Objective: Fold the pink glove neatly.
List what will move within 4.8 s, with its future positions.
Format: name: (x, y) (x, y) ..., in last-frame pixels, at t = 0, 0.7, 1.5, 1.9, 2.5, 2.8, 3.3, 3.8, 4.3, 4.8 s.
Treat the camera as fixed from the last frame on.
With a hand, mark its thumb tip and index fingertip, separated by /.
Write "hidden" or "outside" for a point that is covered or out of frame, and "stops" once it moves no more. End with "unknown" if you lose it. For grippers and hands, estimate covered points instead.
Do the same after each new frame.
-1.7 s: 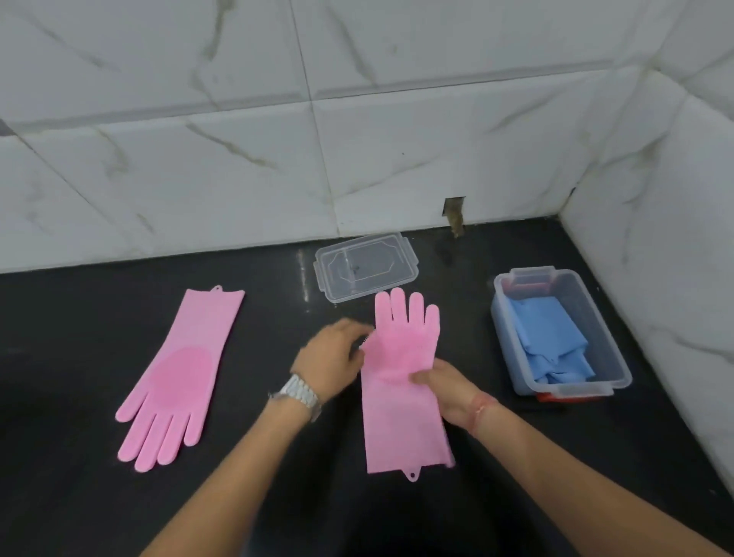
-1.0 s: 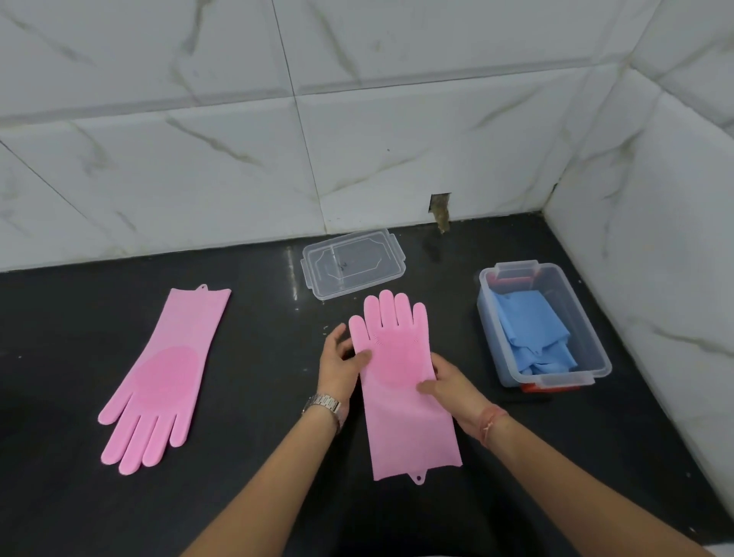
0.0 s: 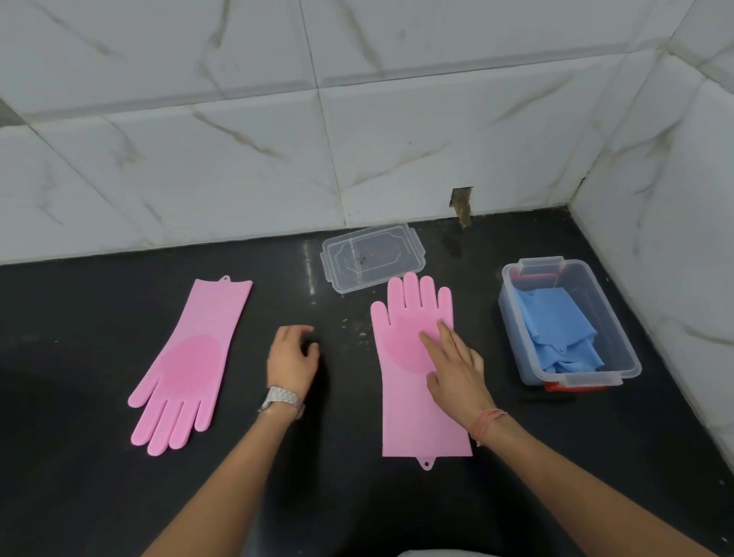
pink rubber glove: (194, 362) (230, 346) (375, 395) (411, 341) (420, 355) (422, 366) (421, 370) (423, 371) stops
left hand: (313, 347)/(311, 332) (235, 356)/(230, 356) (331, 335)/(330, 304) (361, 329)/(398, 344) (392, 368)/(391, 378) (395, 373)/(402, 382) (400, 397)/(402, 417) (396, 400)/(389, 410) (396, 402)/(382, 413) (360, 407)/(392, 376)
right hand: (435, 367)/(423, 329) (376, 384)/(359, 340) (382, 348)/(370, 341) (423, 318)/(418, 294) (443, 349)/(439, 334) (444, 352)/(436, 330) (441, 356)/(434, 331) (431, 373)/(439, 329) (448, 412)/(462, 387) (452, 408)/(437, 395)

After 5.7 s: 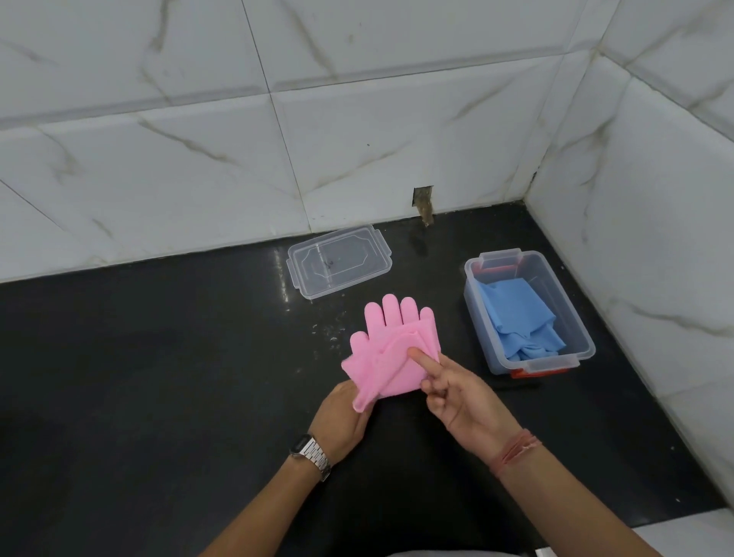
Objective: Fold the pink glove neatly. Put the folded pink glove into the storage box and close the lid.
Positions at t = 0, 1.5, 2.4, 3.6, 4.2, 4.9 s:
pink rubber glove: (393, 358) (401, 363) (568, 298) (541, 283) (538, 292) (526, 290)
pink rubber glove: (391, 339) (398, 361) (543, 295) (519, 281) (521, 291) (514, 290)
left hand: (374, 394)/(377, 391) (375, 370)/(352, 352) (521, 304)/(505, 294) (544, 320)/(548, 281) (535, 336)/(535, 287) (521, 338)/(532, 293)
right hand: (425, 381)/(413, 350) (399, 355)/(411, 348) (549, 279)/(552, 271) (537, 301)/(542, 270) (531, 338)/(536, 310) (523, 328)/(530, 312)

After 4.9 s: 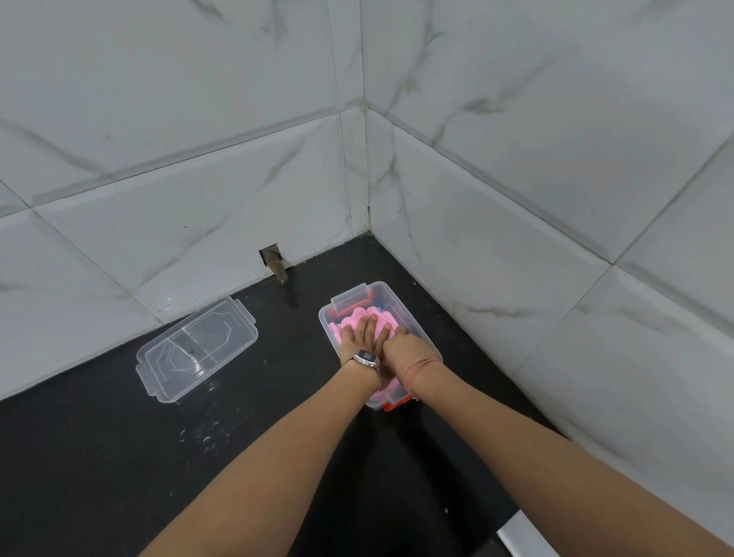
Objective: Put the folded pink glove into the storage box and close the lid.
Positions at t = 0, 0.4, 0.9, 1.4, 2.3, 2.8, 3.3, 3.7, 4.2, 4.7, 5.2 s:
pink rubber glove: (370, 325) (372, 325) (365, 332) (365, 325) (363, 339) (363, 329) (362, 342) (375, 343) stops
pink rubber glove: (369, 323) (370, 321) (364, 329) (364, 324) (363, 336) (363, 327) (364, 340) (376, 340) (376, 340) (376, 340) hidden
clear plastic lid: (197, 349) (197, 349) (197, 349) (197, 349) (197, 349) (197, 349) (197, 349) (192, 347) (214, 349) (285, 343) (377, 330)
left hand: (390, 366)/(388, 319) (387, 364)/(386, 318) (383, 368)/(371, 328) (379, 374)/(374, 339) (377, 373)/(360, 355) (374, 375)/(367, 346) (288, 359)/(286, 346) (209, 389)/(198, 375) (217, 378)/(212, 377) (224, 351)/(237, 353) (345, 355)/(342, 356)
right hand: (389, 355)/(394, 335) (392, 354)/(390, 330) (390, 352)/(371, 314) (393, 365)/(365, 322) (375, 367)/(357, 336) (371, 382)/(370, 320) (375, 370)/(369, 322) (345, 386)/(354, 364) (347, 396)/(354, 368) (339, 367)/(346, 323) (427, 334)/(423, 308)

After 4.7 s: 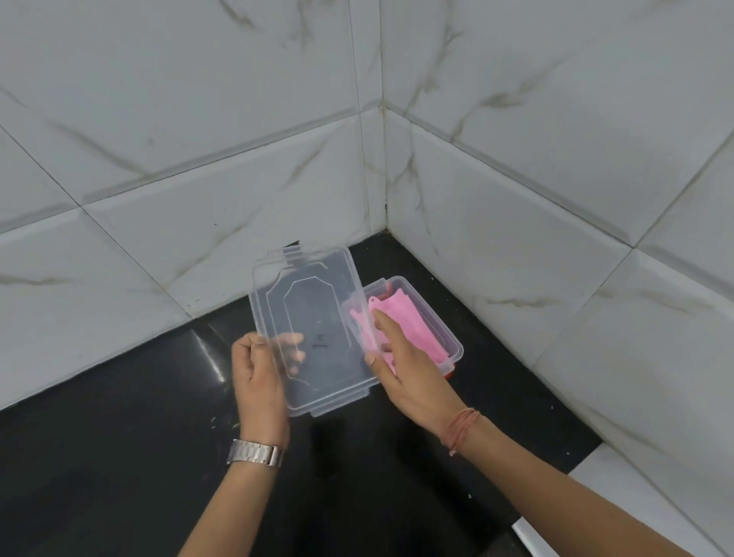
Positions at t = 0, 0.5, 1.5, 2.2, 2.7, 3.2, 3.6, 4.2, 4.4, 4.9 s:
pink rubber glove: (404, 327) (404, 327) (404, 327) (404, 327) (404, 327) (404, 327) (404, 327) (407, 329) (417, 360) (411, 372)
clear plastic lid: (314, 330) (399, 320) (398, 333) (401, 333) (402, 333) (402, 331) (402, 331) (404, 338) (406, 355) (408, 370)
clear storage box with red latches: (404, 333) (404, 333) (404, 333) (404, 333) (404, 333) (404, 333) (404, 333) (404, 341) (406, 358) (410, 374)
left hand: (258, 336)/(270, 338) (369, 343)/(366, 345) (374, 352)/(363, 353) (430, 350)/(432, 322) (428, 358)/(432, 355) (441, 392)/(430, 374) (434, 379)/(428, 378) (414, 350)/(425, 344) (405, 327)/(422, 306) (393, 316)/(393, 325)
right hand: (365, 352)/(371, 311) (448, 324)/(443, 299) (442, 325)/(432, 310) (457, 371)/(441, 373) (450, 379)/(439, 383) (446, 377)/(436, 374) (443, 374)/(435, 376) (437, 367)/(441, 376) (452, 361)/(455, 372) (487, 353)/(478, 346)

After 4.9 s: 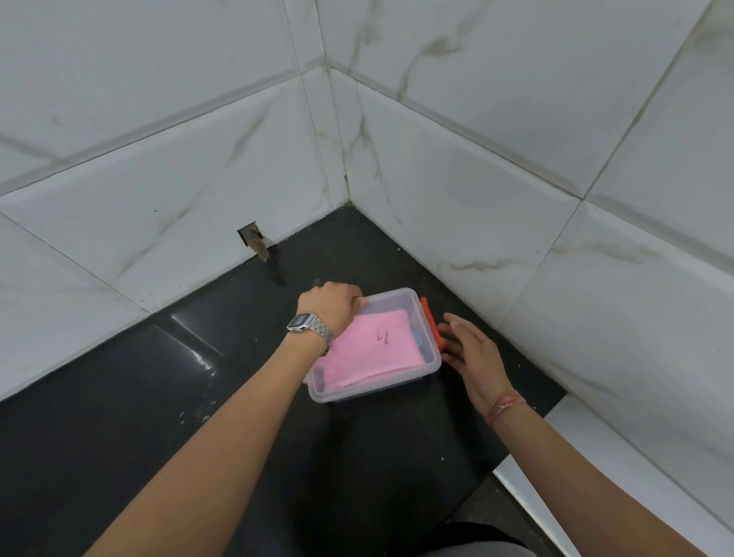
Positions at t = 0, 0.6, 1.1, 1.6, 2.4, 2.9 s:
pink rubber glove: (369, 348) (365, 300) (364, 291) stops
clear plastic lid: (370, 346) (362, 298) (363, 292) stops
clear storage box with red latches: (372, 349) (362, 303) (363, 295) stops
left hand: (357, 292)/(358, 300) (337, 309)/(342, 315) (347, 313)/(342, 295) (415, 341)/(402, 317) (405, 331)/(402, 327) (399, 321)/(400, 319)
right hand: (452, 320)/(443, 314) (425, 330)/(417, 327) (425, 339)/(418, 336) (417, 332)/(405, 331) (406, 322)/(393, 330) (405, 311)/(392, 315)

